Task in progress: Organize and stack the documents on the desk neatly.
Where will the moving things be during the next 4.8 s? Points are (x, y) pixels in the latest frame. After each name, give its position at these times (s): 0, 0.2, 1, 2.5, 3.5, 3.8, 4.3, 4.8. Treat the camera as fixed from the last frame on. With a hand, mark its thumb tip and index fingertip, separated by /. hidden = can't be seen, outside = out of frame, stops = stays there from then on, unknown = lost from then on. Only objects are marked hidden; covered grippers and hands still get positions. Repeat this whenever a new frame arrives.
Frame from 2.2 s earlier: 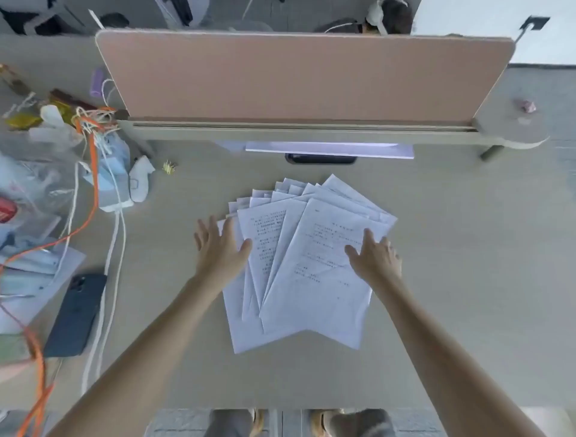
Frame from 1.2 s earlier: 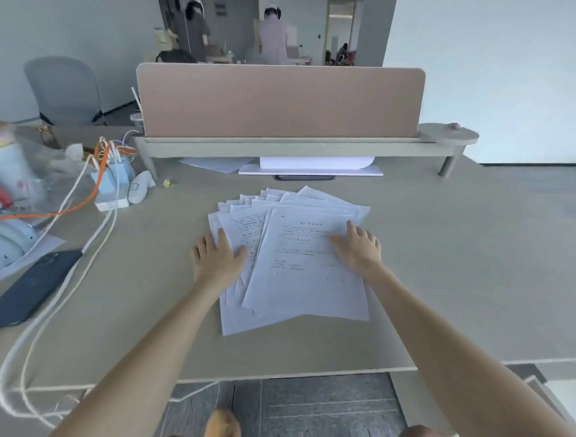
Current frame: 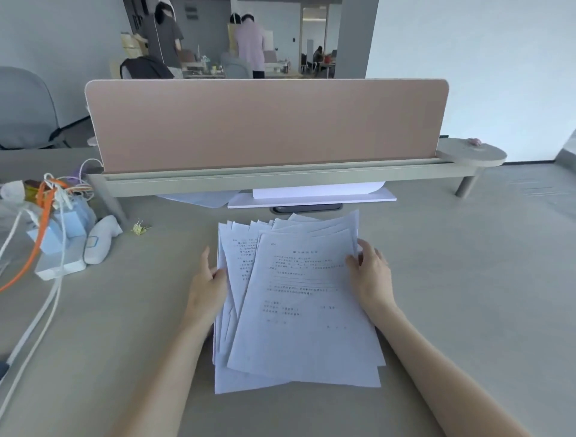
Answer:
stack of white printed documents: (295, 302) (297, 303) (301, 307) (312, 302) (286, 196) (283, 213) (293, 216) (297, 227)
left hand: (224, 269)/(216, 245) (227, 277)/(240, 273) (263, 297)/(265, 277) (272, 272)/(280, 273) (248, 201)/(245, 190) (249, 205)/(242, 190) (260, 202)/(253, 183) (256, 206)/(260, 193)
right hand: (353, 258)/(353, 249) (360, 264)/(360, 272) (345, 263)/(342, 265) (350, 262)/(346, 253) (341, 193)/(345, 163) (338, 192)/(342, 164) (342, 180)/(353, 157) (345, 176)/(357, 139)

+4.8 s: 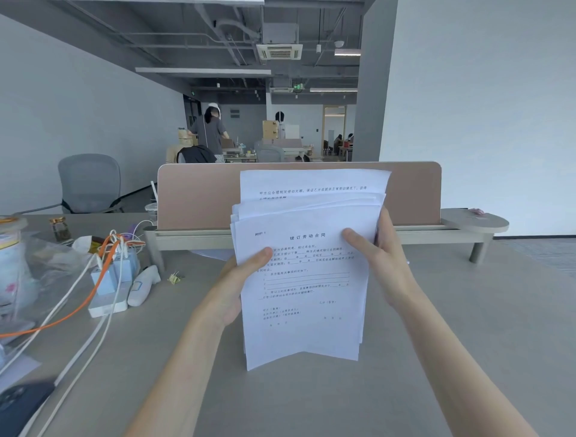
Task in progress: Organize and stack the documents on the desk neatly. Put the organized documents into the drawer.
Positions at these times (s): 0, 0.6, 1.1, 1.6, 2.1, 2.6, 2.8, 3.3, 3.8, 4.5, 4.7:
stack of white printed documents: (306, 268) (312, 270) (310, 279) (307, 271) (297, 263) (296, 258) (295, 256) (299, 273) (449, 435) hidden hidden
left hand: (275, 251)/(279, 243) (288, 265)/(293, 252) (285, 275)/(288, 262) (283, 265)/(282, 263) (280, 282)/(279, 282) (278, 289)/(279, 287) (279, 293)/(281, 294) (280, 301)/(281, 302) outside outside unknown
right hand: (346, 231)/(355, 204) (361, 228)/(375, 169) (362, 227)/(356, 193) (339, 262)/(340, 242) (326, 273)/(331, 259) (330, 286)/(331, 286) (330, 291)/(329, 290) (341, 309)/(334, 298) outside unknown

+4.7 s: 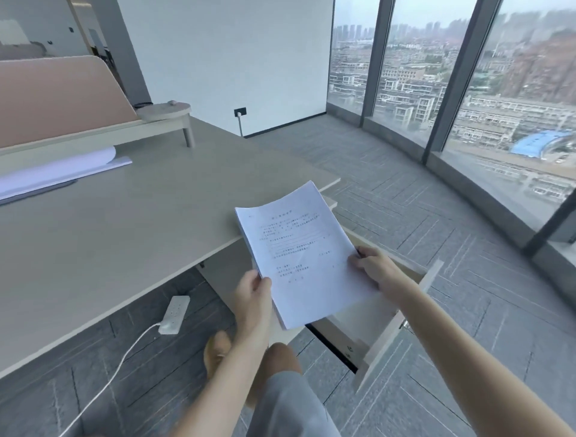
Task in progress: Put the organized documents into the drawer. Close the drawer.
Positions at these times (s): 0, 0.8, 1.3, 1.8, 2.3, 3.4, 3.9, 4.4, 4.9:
stack of white printed documents: (302, 254) (350, 275) (340, 281) (344, 281) (344, 281) (344, 281) hidden hidden hidden
light gray cabinet drawer: (364, 311) (364, 311) (364, 311) (364, 311) (343, 286) (302, 249) (298, 244) (295, 245) (295, 237)
left hand: (266, 286)/(270, 283) (337, 286)/(328, 293) (326, 303)/(323, 306) (302, 222)/(304, 216) (272, 236)/(279, 199) (277, 218)/(287, 193) (277, 218)/(287, 192) (277, 216)/(287, 191) (275, 216)/(274, 204)
right hand: (352, 264)/(345, 265) (382, 266)/(374, 268) (369, 274)/(375, 276) (412, 285)/(407, 259) (397, 324)/(415, 293) (308, 258)/(336, 238) (292, 245)/(317, 228) (286, 245)/(313, 227) (289, 235)/(301, 222)

